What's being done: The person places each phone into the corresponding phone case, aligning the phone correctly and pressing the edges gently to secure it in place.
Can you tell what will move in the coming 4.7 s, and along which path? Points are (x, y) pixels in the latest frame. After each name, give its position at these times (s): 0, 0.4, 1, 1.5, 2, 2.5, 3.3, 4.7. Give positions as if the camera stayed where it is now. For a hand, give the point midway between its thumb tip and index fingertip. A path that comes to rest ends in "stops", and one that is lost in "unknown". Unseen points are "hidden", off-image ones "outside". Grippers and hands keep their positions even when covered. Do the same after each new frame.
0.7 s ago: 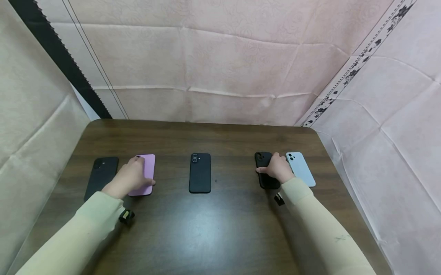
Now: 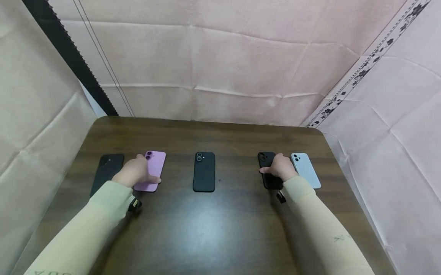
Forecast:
purple phone: (150, 171) (150, 171) (150, 171) (153, 169) (158, 167) (176, 162) (196, 165) (206, 167)
black phone case: (270, 170) (270, 170) (270, 169) (271, 168) (263, 164) (245, 158) (220, 163) (209, 167)
left hand: (147, 171) (148, 171) (148, 175) (146, 169) (152, 161) (170, 159) (188, 164) (199, 165)
right hand: (269, 164) (268, 164) (270, 162) (274, 158) (267, 154) (251, 149) (226, 153) (216, 160)

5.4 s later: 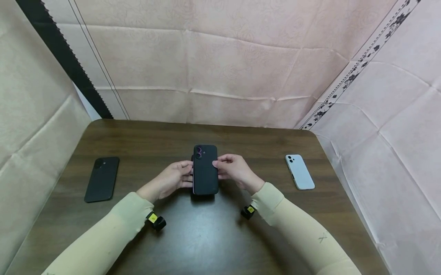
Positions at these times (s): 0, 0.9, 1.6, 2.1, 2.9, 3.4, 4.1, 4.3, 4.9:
left hand: (195, 166) (197, 169) (199, 172) (198, 171) (195, 156) (194, 158) (198, 163) stops
right hand: (212, 163) (213, 161) (215, 155) (214, 157) (210, 159) (210, 159) (212, 153) (211, 154) (208, 159)

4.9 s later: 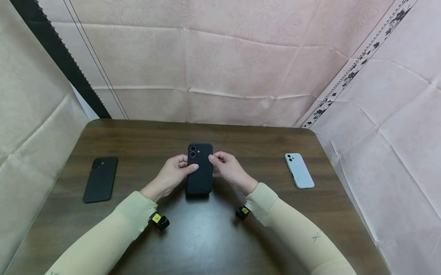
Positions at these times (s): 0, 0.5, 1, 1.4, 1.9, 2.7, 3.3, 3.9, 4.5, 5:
purple phone: (200, 168) (201, 168) (198, 165) (201, 162) (204, 156) (202, 152) (197, 148) stops
black phone case: (200, 168) (201, 168) (198, 165) (201, 162) (204, 156) (202, 152) (197, 148) stops
left hand: (195, 164) (196, 164) (193, 161) (195, 162) (194, 166) (193, 163) (190, 159) stops
right hand: (207, 159) (207, 159) (206, 165) (208, 161) (212, 155) (210, 157) (205, 165) (206, 165) (204, 168) (204, 169)

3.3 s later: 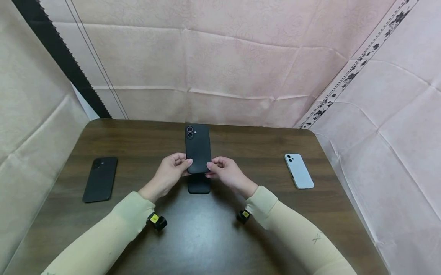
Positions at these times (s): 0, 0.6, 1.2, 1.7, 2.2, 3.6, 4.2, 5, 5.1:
purple phone: (198, 148) (199, 148) (198, 147) (197, 147) (201, 152) (204, 153) (204, 154) (205, 163) (205, 163)
black phone case: (198, 148) (199, 148) (198, 147) (197, 147) (201, 152) (204, 153) (204, 154) (205, 163) (205, 163)
left hand: (190, 160) (191, 159) (189, 158) (189, 158) (193, 162) (196, 167) stops
right hand: (206, 165) (206, 165) (204, 168) (204, 169) (209, 159) (211, 158) stops

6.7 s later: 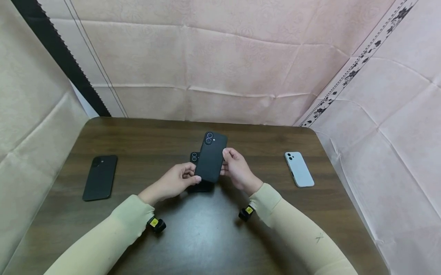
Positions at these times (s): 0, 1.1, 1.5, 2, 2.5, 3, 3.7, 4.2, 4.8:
purple phone: (211, 157) (227, 165) (229, 169) (229, 170) stops
black phone case: (211, 157) (227, 165) (229, 169) (229, 170) stops
left hand: (199, 178) (219, 166) (222, 171) (225, 175) (226, 177) stops
right hand: (220, 152) (234, 161) (236, 166) (234, 167) stops

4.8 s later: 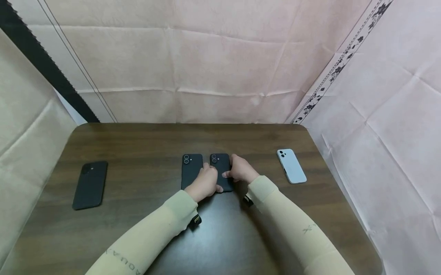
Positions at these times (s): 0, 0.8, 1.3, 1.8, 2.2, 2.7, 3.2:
left hand: (217, 180) (218, 183) (218, 183) (217, 179) (197, 164) (159, 168) (115, 170)
right hand: (225, 170) (224, 169) (224, 169) (225, 170) (242, 163) (268, 159) (284, 160)

